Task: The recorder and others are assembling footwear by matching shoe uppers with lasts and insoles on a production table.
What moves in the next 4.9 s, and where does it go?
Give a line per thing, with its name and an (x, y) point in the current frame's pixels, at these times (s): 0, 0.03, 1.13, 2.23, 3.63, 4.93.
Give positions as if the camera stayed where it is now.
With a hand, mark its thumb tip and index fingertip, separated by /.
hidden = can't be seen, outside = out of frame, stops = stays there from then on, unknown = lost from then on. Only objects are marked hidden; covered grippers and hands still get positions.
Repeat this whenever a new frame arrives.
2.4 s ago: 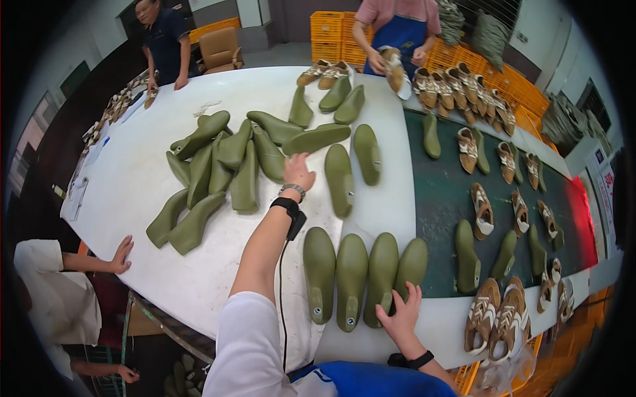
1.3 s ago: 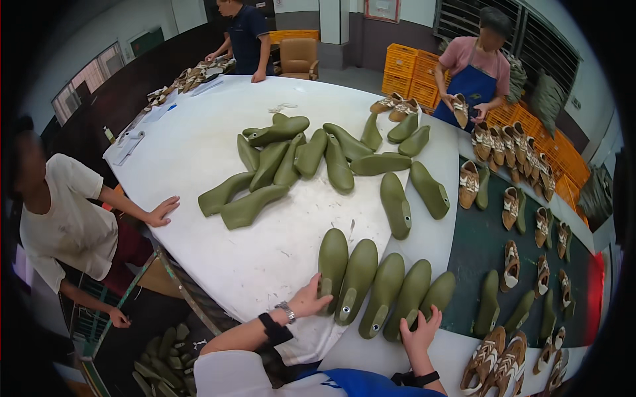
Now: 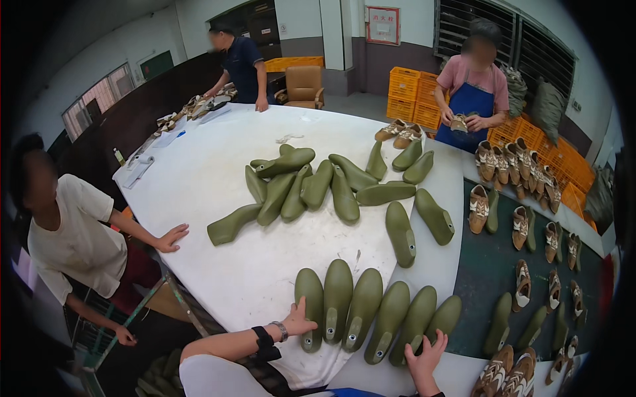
green shoe last: (444, 320) (444, 321) (444, 321) (443, 324) (456, 310) (456, 310)
green shoe last: (234, 224) (234, 224) (238, 230) (287, 309) (284, 308) (291, 318)
green shoe last: (498, 324) (498, 324) (498, 324) (498, 324) (489, 304) (499, 311)
left hand: (314, 324)/(297, 294) (317, 325)/(299, 295) (244, 241)/(234, 227) (284, 302)/(271, 283) (280, 316)/(275, 312) (290, 303)/(283, 298)
right hand: (407, 350)/(424, 340) (407, 350)/(424, 340) (412, 359)/(428, 345) (445, 338)/(461, 327) (490, 322)/(496, 318) (487, 388)/(499, 379)

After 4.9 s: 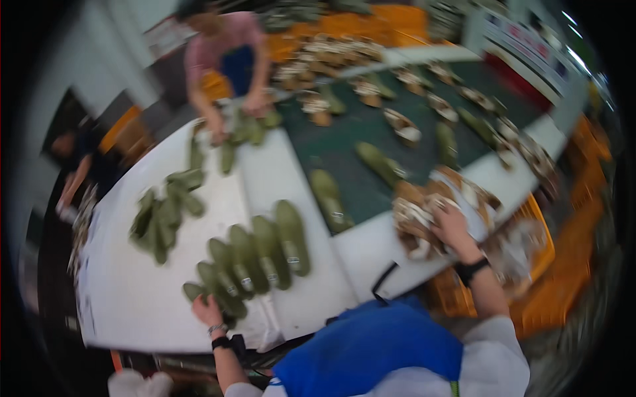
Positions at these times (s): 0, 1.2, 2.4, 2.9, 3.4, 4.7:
brown and white shoe upper: (432, 213) (400, 235) (353, 140) (366, 139) stops
brown and white shoe upper: (465, 201) (465, 201) (465, 201) (465, 201) (454, 214) (452, 212)
left hand: (211, 294)/(205, 294) (355, 186)/(357, 182) (333, 262)/(333, 257) (395, 247)/(400, 233) (471, 225)/(478, 200) (463, 224)/(468, 203)
right hand: (436, 230)/(439, 214) (427, 236)/(400, 230) (363, 163)/(357, 155) (486, 199)/(491, 190) (499, 176)/(496, 177) (507, 186)/(499, 180)

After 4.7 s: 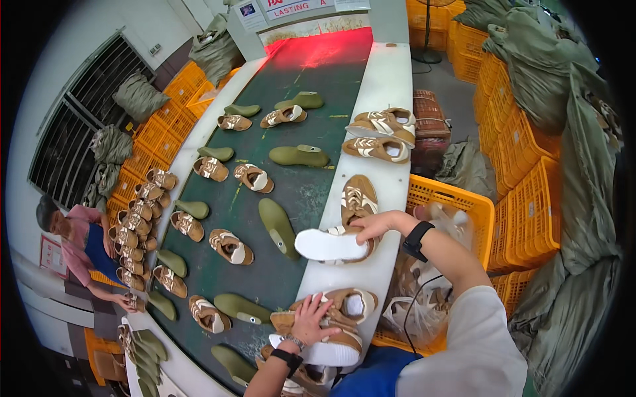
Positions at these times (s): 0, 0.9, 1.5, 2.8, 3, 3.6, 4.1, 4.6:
brown and white shoe upper: (283, 390) (283, 390) (278, 382) outside outside outside outside outside
brown and white shoe upper: (333, 244) (330, 300) (352, 248) (340, 267) stops
brown and white shoe upper: (316, 338) (313, 359) (317, 363) (311, 353) stops
left hand: (340, 332)/(331, 301) (328, 359)/(315, 347) (312, 382)/(295, 371) outside outside outside outside outside
right hand: (360, 244)/(351, 229) (365, 290)/(349, 280) (377, 279)/(366, 272) outside outside outside outside outside

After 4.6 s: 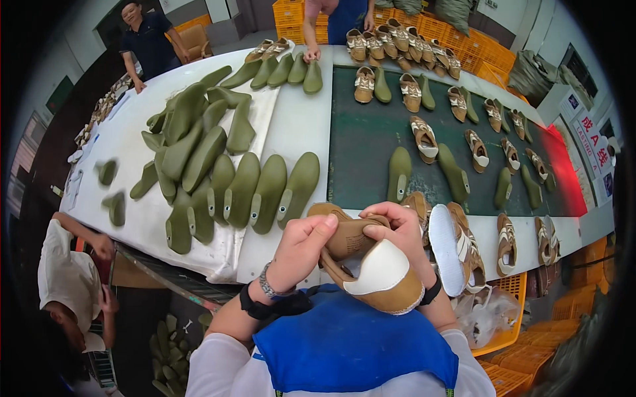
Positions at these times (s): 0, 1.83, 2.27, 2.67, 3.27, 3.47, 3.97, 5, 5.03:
brown and white shoe upper: (366, 258) (373, 140) (380, 133) stops
brown and white shoe upper: (400, 231) (400, 231) (400, 231) (400, 231) (400, 231) (400, 231) (398, 230) (368, 249) (368, 249)
brown and white shoe upper: (506, 244) (506, 244) (506, 244) (506, 244) (506, 244) (506, 244) (495, 237) (484, 242) (480, 240)
brown and white shoe upper: (452, 248) (452, 248) (452, 248) (452, 248) (452, 248) (440, 246) (425, 239) stops
left hand: (332, 217)/(343, 233) (300, 213)/(300, 194) (293, 211)/(295, 199) (292, 206)/(296, 195) (285, 202)/(289, 189) (320, 225)/(327, 204) (377, 255)/(375, 242) (317, 246)/(313, 239) (309, 243)/(304, 235)
right hand: (363, 229)/(360, 214) (378, 155)/(378, 148) (400, 183)/(406, 182) (401, 181)/(405, 165) (470, 248)/(479, 241) (447, 258)/(457, 248) (486, 256)/(499, 241) (481, 259)/(480, 249) (479, 260)/(478, 249)

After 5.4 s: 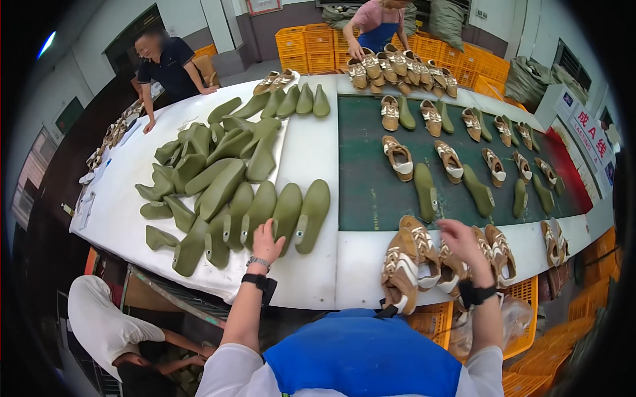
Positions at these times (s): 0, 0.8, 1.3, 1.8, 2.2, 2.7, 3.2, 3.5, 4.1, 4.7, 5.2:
green shoe last: (312, 215) (358, 188) (373, 185) (383, 181) stops
green shoe last: (285, 215) (301, 228) (302, 227) (297, 224) stops
brown and white shoe upper: (399, 273) (399, 273) (399, 273) (399, 273) (383, 253) (383, 233) (414, 207) (407, 211) (385, 218) (363, 234) (357, 173)
brown and white shoe upper: (422, 251) (422, 251) (422, 251) (415, 247) (409, 250) (403, 255) (410, 265) stops
left hand: (282, 239)/(270, 219) (307, 257)/(293, 231) (302, 250)/(290, 226) (357, 287)/(365, 274) (364, 286)/(372, 275) (375, 237)/(376, 235) (382, 271)/(395, 259) (375, 267)/(387, 225) (371, 262)/(378, 232) (322, 191)/(327, 195) (302, 238)/(302, 233)
right hand: (445, 234)/(441, 223) (361, 213)/(369, 193) (383, 220)/(383, 213) (419, 289)/(419, 273) (401, 281)/(404, 275) (398, 284)/(401, 274) (394, 257)/(420, 235) (403, 244)/(421, 228) (396, 245)/(394, 231) (413, 247)/(399, 237) (365, 183)/(363, 174)

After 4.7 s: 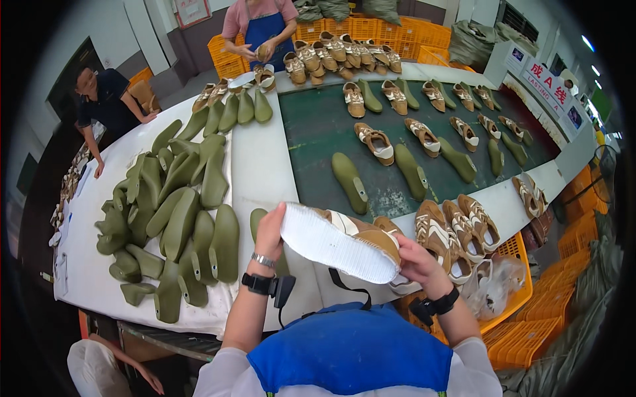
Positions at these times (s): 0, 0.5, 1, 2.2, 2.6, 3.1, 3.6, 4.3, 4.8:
brown and white shoe upper: (341, 243) (318, 176) (320, 148) stops
bunch of brown shoe uppers: (211, 95) (211, 95) (211, 95) (211, 95) (211, 95) (265, 167) (265, 165) (321, 220) (330, 247)
left hand: (286, 207)/(292, 209) (277, 256)/(276, 252) (272, 263)/(273, 260) (276, 253)/(274, 249) (236, 203)/(223, 195) (238, 178)/(223, 178) (265, 167)/(240, 166) (288, 229)/(310, 193) (319, 237)/(347, 232)
right hand: (397, 248)/(380, 239) (328, 185)/(324, 174) (340, 171)/(336, 157) (387, 279)/(380, 264) (328, 211)/(327, 194) (289, 162)/(298, 163) (258, 179)/(269, 173) (443, 244)/(439, 222) (390, 293)/(399, 281)

